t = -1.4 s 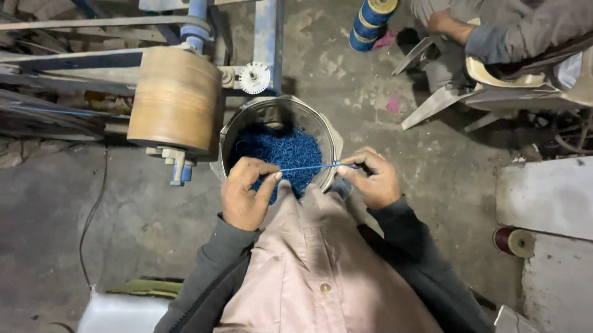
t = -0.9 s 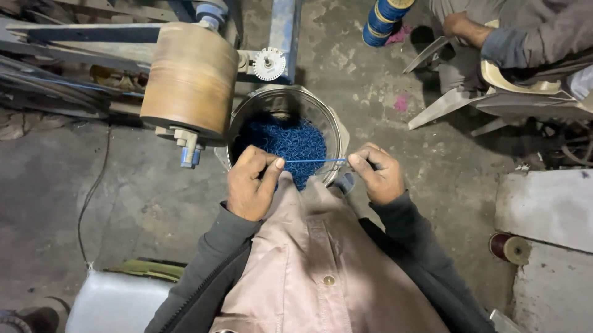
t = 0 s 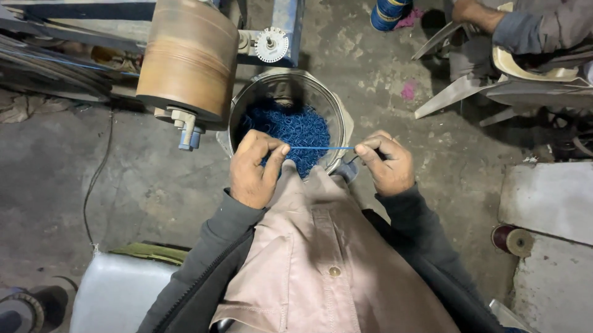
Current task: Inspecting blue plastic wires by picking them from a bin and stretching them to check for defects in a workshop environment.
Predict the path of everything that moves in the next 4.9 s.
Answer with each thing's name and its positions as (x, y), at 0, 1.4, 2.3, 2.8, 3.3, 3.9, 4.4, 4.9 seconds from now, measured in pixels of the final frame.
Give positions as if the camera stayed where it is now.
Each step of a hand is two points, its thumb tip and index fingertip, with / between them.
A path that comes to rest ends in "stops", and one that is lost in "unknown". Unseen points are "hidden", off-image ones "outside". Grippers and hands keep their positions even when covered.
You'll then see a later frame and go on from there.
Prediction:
left hand: (285, 144)/(285, 150) (270, 135)/(273, 130) (297, 176)/(292, 172) (287, 174)/(279, 162) (288, 157)/(268, 150) (319, 162)/(310, 149) (265, 143)/(262, 139) (259, 131)/(258, 121)
right hand: (358, 143)/(359, 156) (363, 135)/(367, 133) (356, 122)/(354, 119) (330, 182)/(342, 176) (319, 174)/(331, 176) (337, 139)/(355, 127) (327, 164)/(341, 154) (345, 138)/(350, 127)

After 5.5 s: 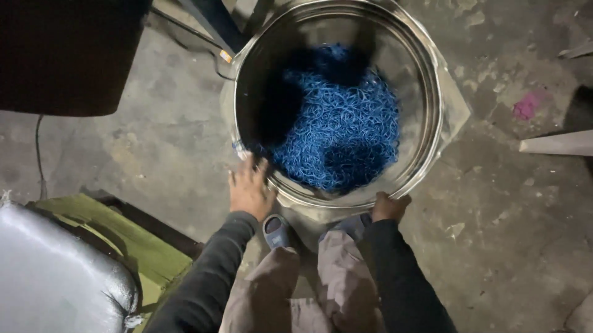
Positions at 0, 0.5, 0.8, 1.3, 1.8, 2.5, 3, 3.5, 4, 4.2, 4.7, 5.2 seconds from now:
blue plastic wire strand: hidden hidden hidden hidden hidden hidden (266, 300) (431, 125) hidden hidden hidden hidden
left hand: (271, 185)/(260, 160) (252, 214)/(244, 196) (276, 291)/(275, 265) outside outside unknown
right hand: (386, 194)/(405, 194) (382, 197)/(374, 206) (343, 242)/(351, 223) (291, 193)/(291, 148) (108, 66)/(115, 7) (185, 158)/(188, 150) (313, 312)/(329, 312) outside/(579, 112) (376, 108)/(362, 112) (307, 111)/(303, 94) (185, 145)/(202, 142) outside

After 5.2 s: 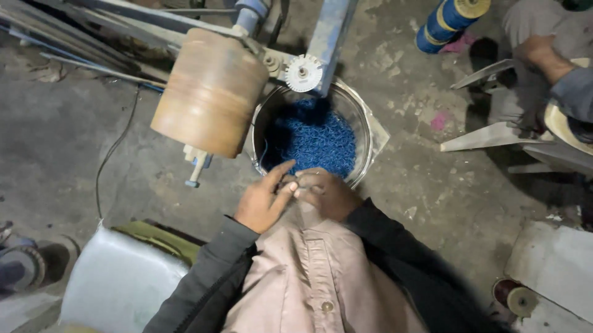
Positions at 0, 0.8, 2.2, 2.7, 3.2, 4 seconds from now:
blue plastic wire strand: (296, 184) (341, 147) (351, 159) (352, 165) (346, 167) (343, 170)
left hand: (294, 187)/(296, 163) (300, 152)/(302, 152) (335, 170)/(339, 166) (333, 172)/(338, 171) (326, 176)/(333, 174) (322, 181)/(328, 180)
right hand: (293, 195)/(294, 190) (386, 139)/(387, 140) (368, 151)/(368, 154) (365, 158)/(365, 159) (361, 158)/(363, 158) (359, 167)/(359, 170)

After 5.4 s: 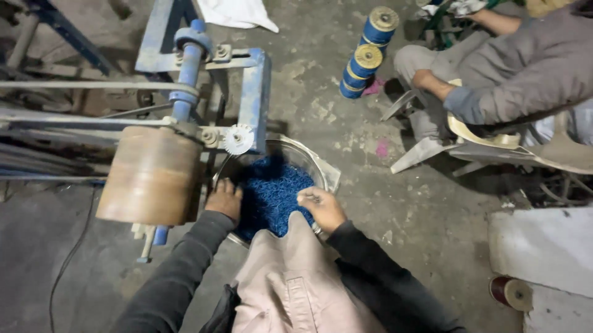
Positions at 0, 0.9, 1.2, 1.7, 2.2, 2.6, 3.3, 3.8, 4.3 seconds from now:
blue plastic wire strand: hidden hidden (262, 216) (265, 224) (262, 229) hidden hidden (269, 231) (252, 215)
left hand: (236, 206)/(239, 189) (242, 210)/(246, 208) (258, 221)/(256, 217) (254, 229)/(256, 231) (260, 231)/(262, 230) (237, 213)/(240, 199) (230, 209)/(229, 213) (267, 235)/(268, 231) (233, 223)/(237, 222)
right hand: (297, 198)/(297, 193) (274, 203)/(265, 183) (260, 224)/(256, 211) (274, 222)/(272, 221) (267, 229)/(266, 229) (274, 218)/(271, 214) (284, 212)/(275, 201) (272, 219)/(266, 202) (272, 212)/(272, 209)

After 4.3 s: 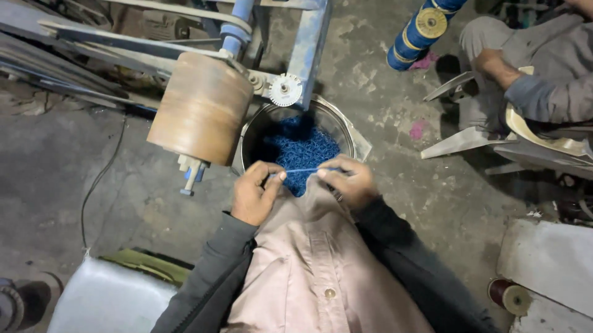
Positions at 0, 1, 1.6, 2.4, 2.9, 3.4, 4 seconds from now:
blue plastic wire strand: (301, 170) (317, 162) (318, 163) (261, 173) hidden hidden hidden
left hand: (281, 174)/(284, 174) (270, 171)/(272, 172) (269, 170)/(273, 174) (269, 171)/(272, 162) (276, 188)/(284, 182) (268, 225)/(271, 212) (269, 217)/(270, 206)
right hand: (319, 171)/(319, 168) (368, 146)/(369, 145) (372, 148)/(371, 149) (366, 150)/(368, 143) (338, 150)/(338, 143) (249, 121)/(249, 97) (203, 154)/(188, 121)

